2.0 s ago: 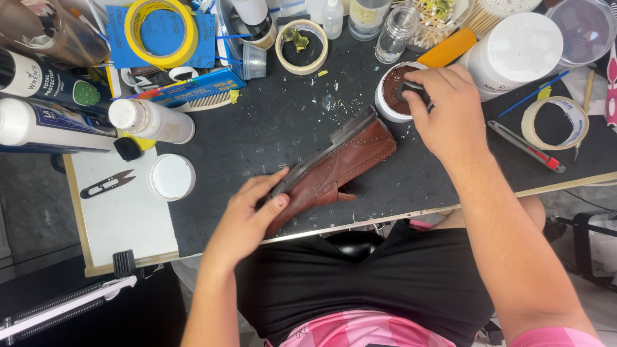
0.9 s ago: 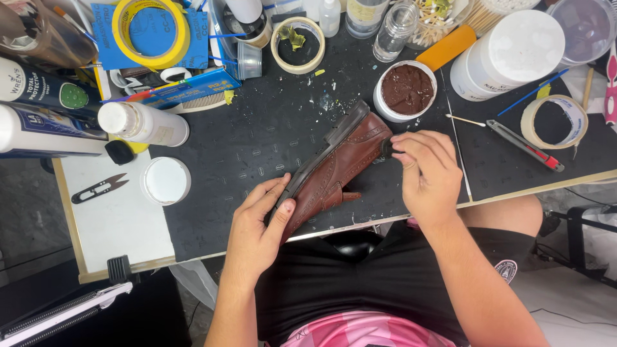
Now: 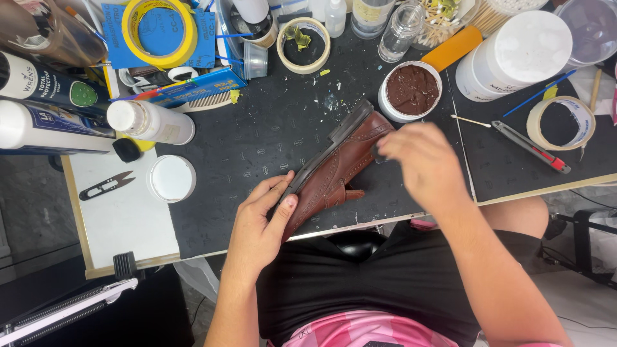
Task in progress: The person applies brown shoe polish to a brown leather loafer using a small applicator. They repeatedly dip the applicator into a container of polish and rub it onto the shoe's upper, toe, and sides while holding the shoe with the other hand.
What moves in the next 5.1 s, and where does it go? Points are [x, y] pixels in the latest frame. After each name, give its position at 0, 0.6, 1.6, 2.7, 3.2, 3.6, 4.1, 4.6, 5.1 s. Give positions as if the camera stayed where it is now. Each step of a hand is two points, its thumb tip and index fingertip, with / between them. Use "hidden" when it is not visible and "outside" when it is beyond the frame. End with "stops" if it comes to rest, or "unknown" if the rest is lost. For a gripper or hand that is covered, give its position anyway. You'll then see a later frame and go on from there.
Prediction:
brown leather loafer: [334, 170] [333, 170] [323, 190] [320, 161] [321, 144] [326, 141] [322, 132] stops
small black polish applicator: [381, 152] [356, 173] [413, 141] [383, 176] [421, 103] [413, 85] [378, 173] [346, 180] [346, 174]
left hand: [294, 195]/[292, 175] [294, 194]/[293, 174] [271, 180]/[273, 172] [282, 201]/[272, 188] [318, 231]/[301, 187] [332, 217]/[328, 188] [319, 174]/[318, 163] stops
right hand: [396, 151]/[384, 146] [357, 174]/[363, 163] [418, 142]/[427, 130] [396, 175]/[397, 162] [422, 114]/[431, 98] [418, 95]/[415, 77] [386, 179]/[389, 157] [349, 186]/[349, 169] [354, 177]/[350, 159]

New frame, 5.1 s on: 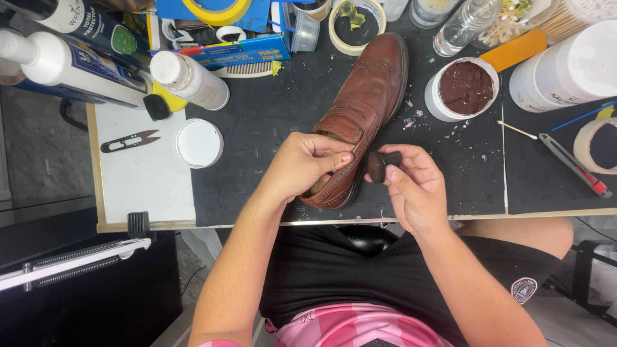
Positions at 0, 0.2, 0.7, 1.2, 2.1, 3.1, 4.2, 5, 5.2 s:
brown leather loafer: [361, 119] [361, 118] [360, 121] [361, 120] [356, 120] [357, 120] [359, 116] [351, 129] [348, 136]
small black polish applicator: [383, 164] [375, 166] [357, 183] [377, 156] [348, 198] [348, 195] [375, 151] [419, 151] [430, 157]
left hand: [351, 157]/[352, 148] [351, 156]/[353, 149] [353, 155]/[353, 152] [354, 155]/[354, 156] [359, 151]/[360, 151] [362, 151]/[361, 151] [339, 148]/[355, 153] [292, 80]/[347, 111] [276, 80]/[338, 118]
right hand: [390, 167]/[390, 149] [375, 174]/[384, 158] [361, 185]/[365, 175] [373, 168]/[380, 159] [346, 205]/[348, 195] [350, 209]/[349, 201] [373, 159]/[381, 149] [425, 154]/[426, 141] [432, 162]/[439, 148]

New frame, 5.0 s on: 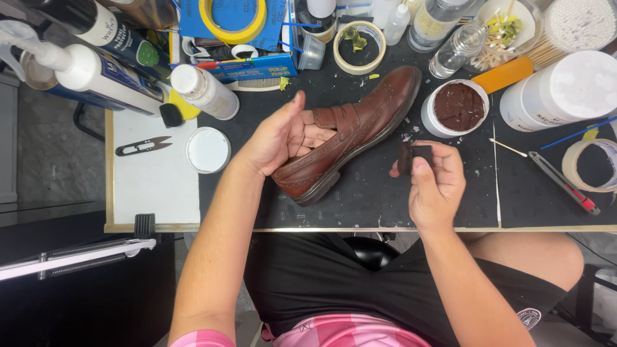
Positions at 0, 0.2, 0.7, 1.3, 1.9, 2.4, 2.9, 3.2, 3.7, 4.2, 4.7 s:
brown leather loafer: [350, 137] [348, 144] [347, 143] [346, 138] [346, 135] [343, 138] [347, 136] [347, 137] [340, 160] [336, 164] [300, 187]
small black polish applicator: [414, 157] [423, 162] [354, 152] [335, 166] [330, 173] [332, 179] [386, 194] [401, 191] [441, 181] [448, 174] [484, 169]
left hand: [297, 90]/[347, 120] [282, 90]/[338, 126] [291, 101]/[336, 124] [310, 159]/[317, 165] [311, 155]/[318, 160] [311, 159]/[322, 157] [330, 172]/[327, 147] [336, 170]/[320, 144] [330, 203]/[315, 191] [302, 203]/[253, 144] [265, 168]/[254, 130]
right hand: [419, 160]/[420, 148] [425, 167]/[432, 154] [359, 164]/[361, 151] [342, 172]/[333, 164] [345, 178]/[332, 168] [348, 179]/[338, 173] [385, 194]/[389, 184] [400, 192]/[405, 183] [439, 184]/[446, 174] [446, 180]/[455, 170] [483, 171]/[496, 168]

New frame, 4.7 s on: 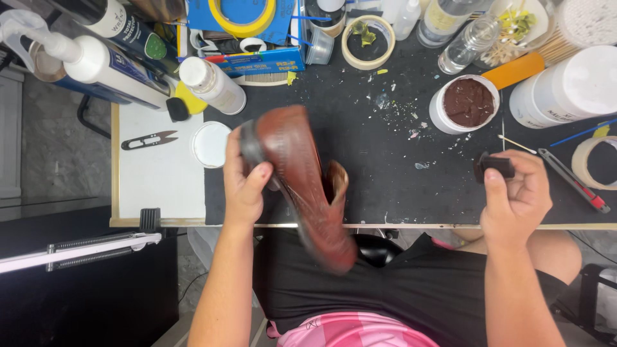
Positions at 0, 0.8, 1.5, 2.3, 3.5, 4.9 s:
brown leather loafer: [304, 185] [353, 239] [343, 250] [351, 249] [354, 239] [354, 239]
small black polish applicator: [493, 167] [465, 95] [466, 132] [381, 198] [383, 223] [382, 174]
left hand: [268, 166]/[256, 125] [347, 204]/[344, 154] [364, 223]/[339, 172] [386, 240]/[347, 168] [345, 201]/[350, 167] [346, 200]/[349, 164]
right hand: [491, 169]/[505, 166] [463, 103]/[474, 88] [484, 136]/[482, 119] [376, 201]/[379, 183] [379, 222]/[384, 209] [380, 180]/[381, 166]

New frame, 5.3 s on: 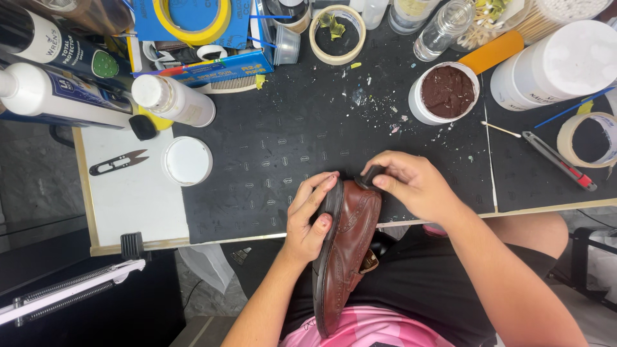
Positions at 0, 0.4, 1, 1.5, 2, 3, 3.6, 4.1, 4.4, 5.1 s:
small black polish applicator: [372, 176] [374, 180] [375, 182] [372, 196] [368, 198] [369, 209] [374, 210] [368, 230] [379, 216] [379, 241]
left hand: [331, 216]/[335, 176] [342, 218]/[340, 175] [367, 215]/[335, 170] [383, 239]/[344, 172] [342, 215]/[348, 171] [341, 198]/[358, 173] [343, 197]/[349, 171] [340, 193]/[351, 170] [358, 190]/[353, 171] [348, 182]/[347, 171]
right hand: [376, 182]/[369, 174] [373, 186]/[375, 173] [373, 185]/[375, 176] [387, 193]/[376, 185] [385, 198]/[371, 196] [388, 211]/[371, 199] [374, 225]/[380, 207] [375, 246]/[372, 227] [378, 225]/[381, 211] [376, 243]/[382, 232]

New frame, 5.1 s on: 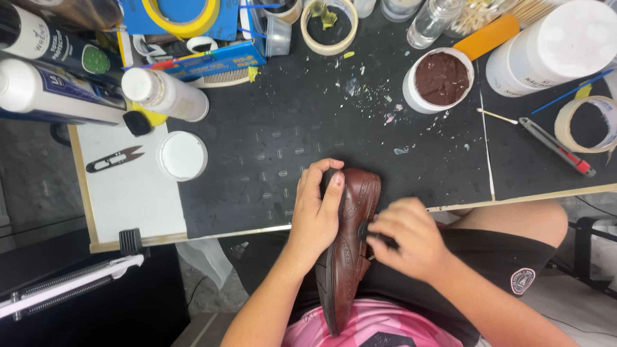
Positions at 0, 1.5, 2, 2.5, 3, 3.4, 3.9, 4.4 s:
brown leather loafer: [347, 249] [345, 247] [346, 249] [346, 247] [341, 245] [354, 232] [352, 213] [327, 172]
small black polish applicator: [373, 234] [378, 183] [376, 173] [368, 174] [379, 178] [399, 172] [385, 181] [442, 161]
left hand: [340, 176]/[339, 165] [335, 175]/[338, 164] [335, 177]/[338, 166] [334, 176]/[339, 164] [321, 175]/[335, 164] [322, 152]/[337, 144] [305, 137]/[321, 127] [226, 173]/[236, 145]
right hand: [370, 237]/[375, 225] [373, 185]/[379, 179] [370, 176]/[375, 169] [367, 179]/[365, 173] [379, 181]/[376, 173] [400, 182]/[403, 164] [382, 185]/[385, 168] [458, 166]/[454, 158]

